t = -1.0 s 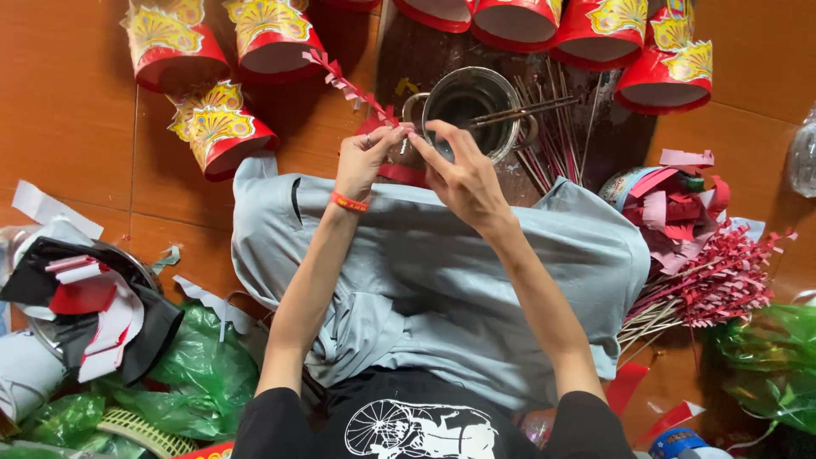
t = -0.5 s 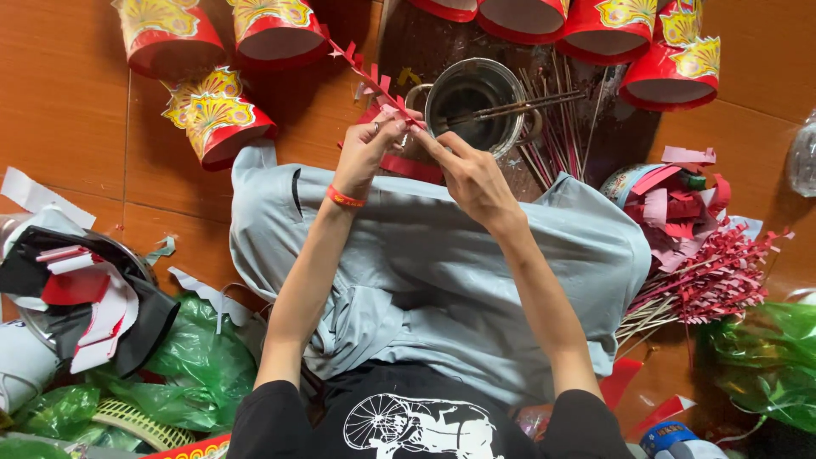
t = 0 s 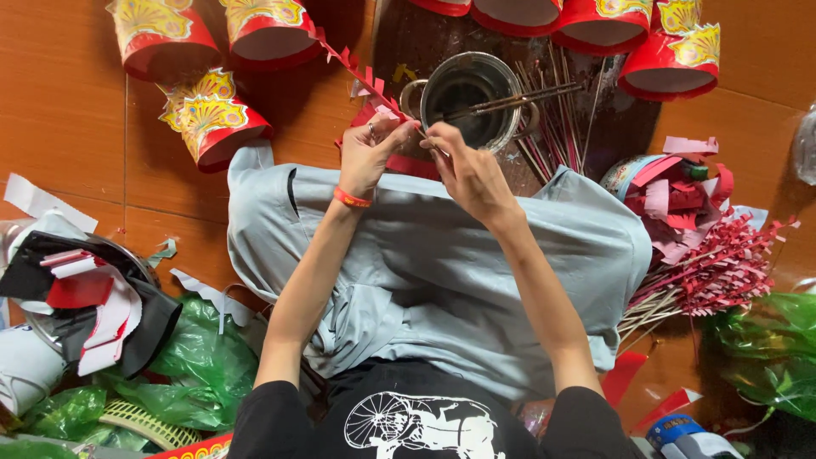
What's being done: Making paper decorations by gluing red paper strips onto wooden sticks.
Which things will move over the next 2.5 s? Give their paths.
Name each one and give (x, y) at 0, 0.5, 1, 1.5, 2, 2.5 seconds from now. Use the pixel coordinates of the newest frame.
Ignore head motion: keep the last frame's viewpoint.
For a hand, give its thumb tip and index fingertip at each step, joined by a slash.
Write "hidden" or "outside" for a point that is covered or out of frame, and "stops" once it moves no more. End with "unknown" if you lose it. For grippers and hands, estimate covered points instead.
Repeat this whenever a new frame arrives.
wooden stick wrapped with fringed red paper: (371, 87) (371, 84) (369, 87) (592, 67) (788, 243) hidden
left hand: (406, 129)/(413, 121) (404, 126)/(411, 118) (405, 124)/(413, 118) (399, 105)/(384, 88) (409, 172)/(397, 135) (413, 164)/(400, 137)
right hand: (434, 154)/(430, 128) (425, 150)/(427, 116) (426, 159)/(425, 124) (590, 140)/(614, 109) (741, 267)/(771, 268) (668, 189)/(681, 166)

